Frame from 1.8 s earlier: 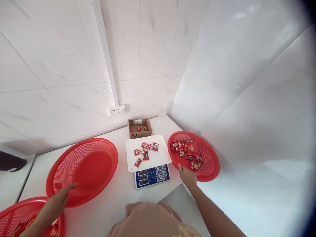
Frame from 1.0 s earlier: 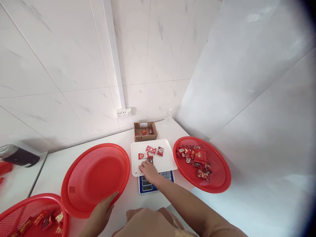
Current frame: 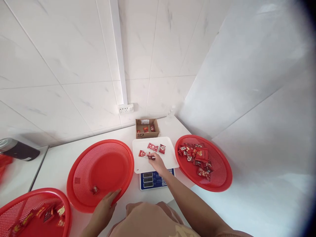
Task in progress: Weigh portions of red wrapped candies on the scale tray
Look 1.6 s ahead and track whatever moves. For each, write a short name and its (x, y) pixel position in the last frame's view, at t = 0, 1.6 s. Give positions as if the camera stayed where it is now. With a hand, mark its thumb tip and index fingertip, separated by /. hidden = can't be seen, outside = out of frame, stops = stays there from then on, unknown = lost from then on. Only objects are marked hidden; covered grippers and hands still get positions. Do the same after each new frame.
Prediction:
dark red wrapped candy: (152, 157) (105, 189)
red candy with white dotted wrapper: (153, 147) (128, 156)
right hand: (148, 160)/(145, 156) (136, 154)/(134, 148)

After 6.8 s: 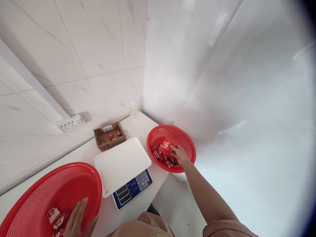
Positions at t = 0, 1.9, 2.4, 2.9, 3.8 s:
red plastic basket: (52, 204) (43, 229) stops
large red candy packet with colorful print: (167, 147) (129, 161) stops
red candy packet with gold print: hidden hidden hidden (145, 167) (109, 207)
dark red candy with white label: hidden hidden hidden (147, 155) (115, 173)
left hand: (95, 213)/(88, 198) (103, 211)/(107, 205) (104, 210)/(108, 204) (111, 205)/(115, 196) (106, 205)/(107, 198)

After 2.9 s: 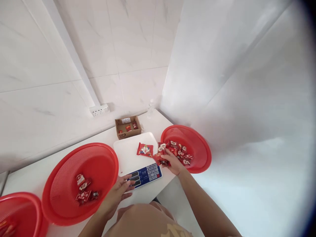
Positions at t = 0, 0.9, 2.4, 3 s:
red candy packet with gold print: (159, 158) (125, 182) (144, 158) (144, 156)
dark red candy with white label: (162, 147) (132, 157) stops
left hand: (130, 179)/(131, 175) (124, 179)/(124, 175) (119, 192)/(120, 189) (115, 201)/(117, 197)
right hand: (160, 156)/(159, 151) (135, 163)/(136, 156) (139, 172)/(135, 166) (152, 188)/(150, 190)

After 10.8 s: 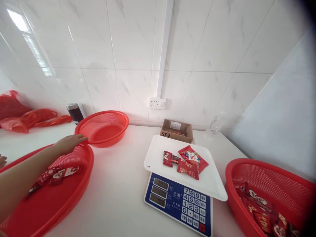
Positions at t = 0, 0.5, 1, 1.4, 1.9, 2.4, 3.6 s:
red plastic basket: (102, 128) (115, 139) (118, 146) (114, 147) stops
large red candy packet with colorful print: (193, 157) (193, 157) (193, 157) (193, 157) (193, 157) (193, 157) (195, 164)
red candy packet with gold print: (188, 169) (188, 169) (188, 169) (185, 167) (150, 137) (107, 153) (107, 153)
dark red candy with white label: (168, 159) (168, 159) (168, 159) (168, 159) (168, 159) (168, 157) (121, 153)
small dark wrapped candy: (175, 159) (175, 159) (175, 159) (175, 159) (175, 159) (174, 158) (121, 146)
left hand: (72, 142)/(87, 141) (101, 135)/(98, 131) (117, 133)/(115, 126) (168, 219)/(182, 223) (165, 213)/(171, 219) (162, 205)/(168, 208) (151, 180)/(149, 171)

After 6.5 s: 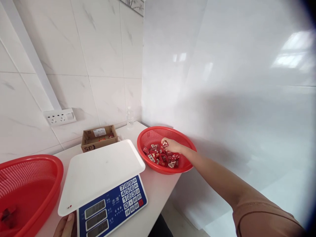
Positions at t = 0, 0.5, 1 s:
right hand: (166, 153)/(159, 145) (154, 169)/(149, 152) (158, 151)/(158, 152)

